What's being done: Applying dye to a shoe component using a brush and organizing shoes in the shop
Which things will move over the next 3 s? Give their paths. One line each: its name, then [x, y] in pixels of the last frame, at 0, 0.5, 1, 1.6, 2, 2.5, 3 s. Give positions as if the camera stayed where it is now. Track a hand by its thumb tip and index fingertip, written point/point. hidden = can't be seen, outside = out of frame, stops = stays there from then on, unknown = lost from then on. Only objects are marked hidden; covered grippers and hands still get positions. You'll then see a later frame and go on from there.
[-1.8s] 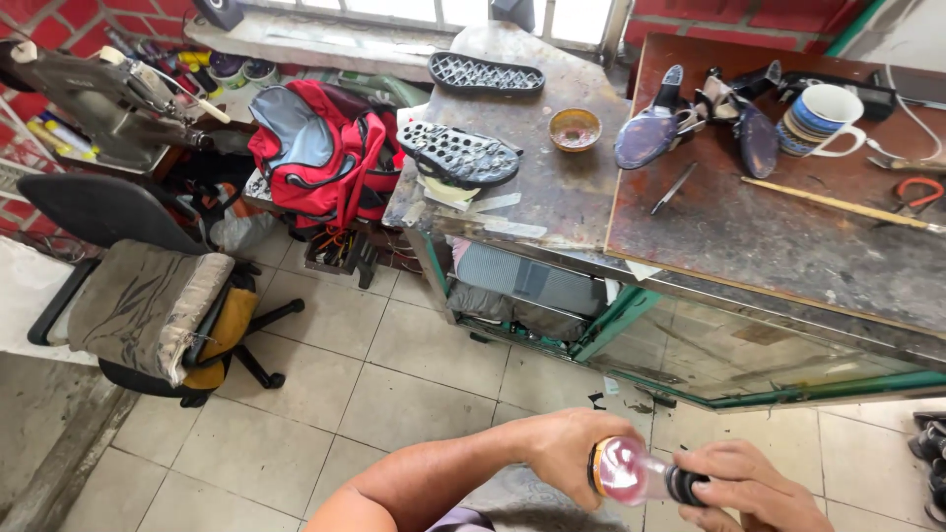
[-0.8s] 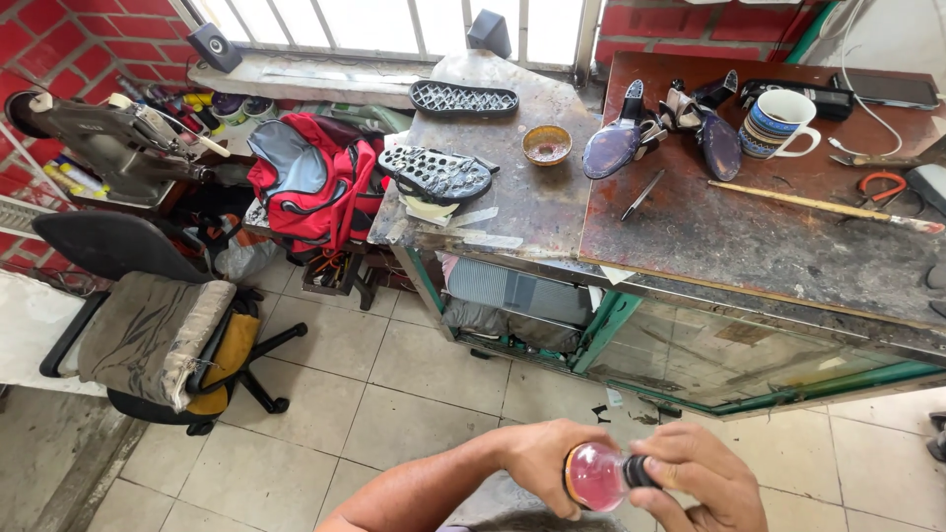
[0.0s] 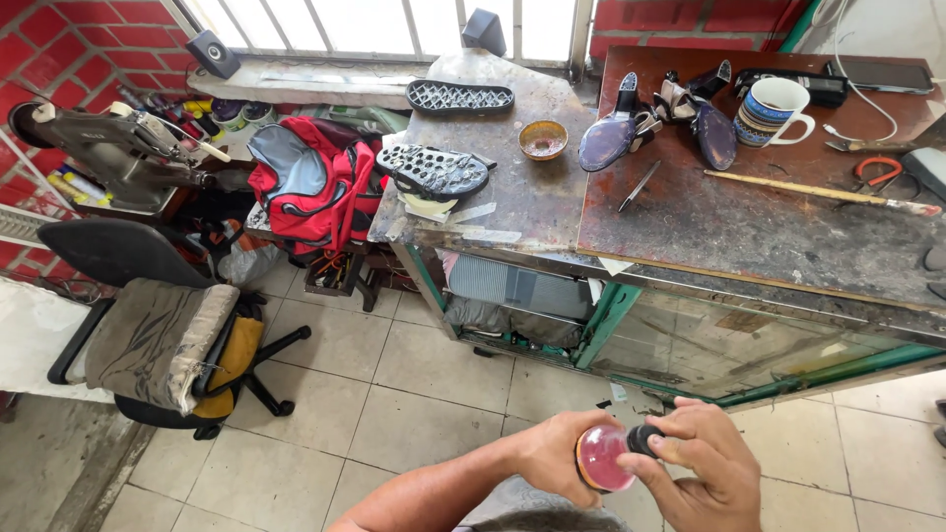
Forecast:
clear bottle of pink liquid with black cap: [612, 454] [601, 469] [631, 518] [746, 491] outside outside outside
left hand: [595, 504]/[619, 441] [586, 508]/[621, 444] outside/[645, 507] [726, 524]/[745, 466] outside outside outside
right hand: [624, 466]/[654, 452] [629, 473]/[631, 465] outside [787, 460]/[805, 476] outside outside outside

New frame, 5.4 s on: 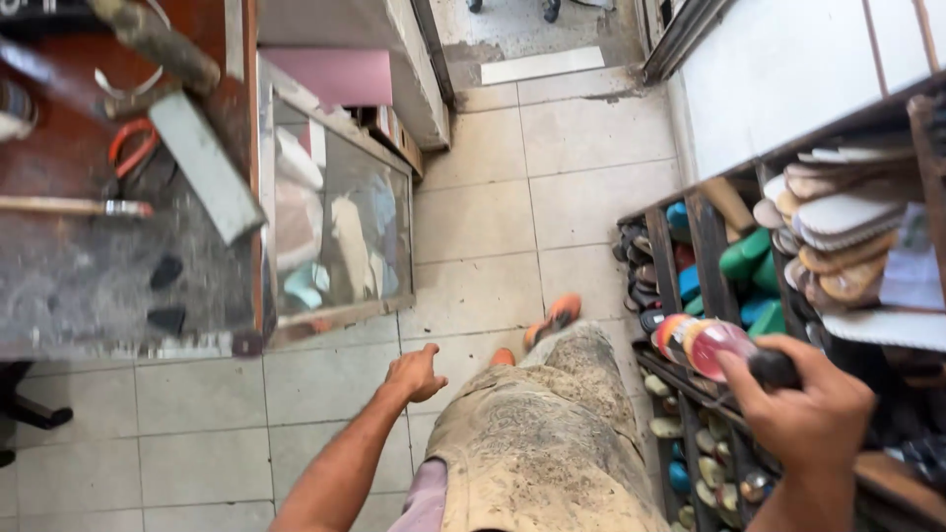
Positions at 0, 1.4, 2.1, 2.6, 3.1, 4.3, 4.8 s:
clear bottle of pink liquid with black cap: [712, 349] outside outside outside outside outside outside
left hand: [446, 380]/[435, 350] [452, 38]/[434, 59] [455, 34]/[447, 64] unknown
right hand: [732, 353]/[764, 345] outside outside outside outside outside unknown

